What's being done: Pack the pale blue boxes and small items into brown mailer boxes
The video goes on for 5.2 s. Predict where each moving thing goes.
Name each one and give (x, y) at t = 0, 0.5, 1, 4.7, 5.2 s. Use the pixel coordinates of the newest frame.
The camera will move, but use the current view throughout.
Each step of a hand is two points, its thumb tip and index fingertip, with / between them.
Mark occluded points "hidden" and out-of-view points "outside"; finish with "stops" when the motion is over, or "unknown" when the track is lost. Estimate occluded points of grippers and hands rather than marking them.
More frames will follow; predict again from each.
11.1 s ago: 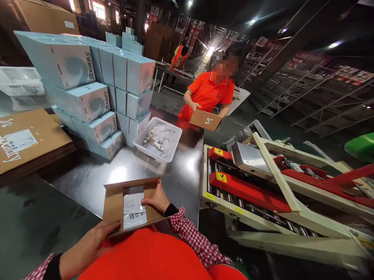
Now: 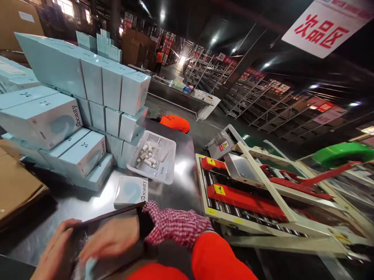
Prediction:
brown mailer box: (105, 249) (110, 244) (115, 239) hidden hidden
brown mailer box: (15, 183) (15, 183) (15, 183) outside outside
right hand: (98, 238)/(91, 247) (144, 167)/(146, 165) (151, 168)/(149, 162) unknown

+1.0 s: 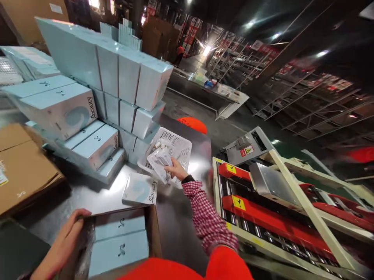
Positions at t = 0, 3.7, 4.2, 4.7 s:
brown mailer box: (23, 170) outside outside outside
left hand: (82, 216)/(87, 215) outside outside outside

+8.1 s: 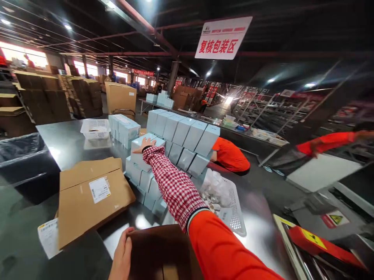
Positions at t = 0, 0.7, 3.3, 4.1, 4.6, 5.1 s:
brown mailer box: (161, 255) outside (169, 256) (173, 262) (173, 264) (182, 266)
pair of pale blue boxes: (146, 150) (172, 268) (174, 257) (178, 266) (178, 267) (185, 265)
bubble-wrapped item: hidden hidden (186, 235) (152, 259) (152, 261) hidden
left hand: (127, 236)/(132, 228) (138, 229)/(142, 226) (147, 219)/(147, 224) (145, 228)/(145, 232) (144, 230)/(144, 231) (164, 235)/(156, 221)
right hand: (132, 148)/(145, 137) outside (202, 244)/(189, 225) unknown

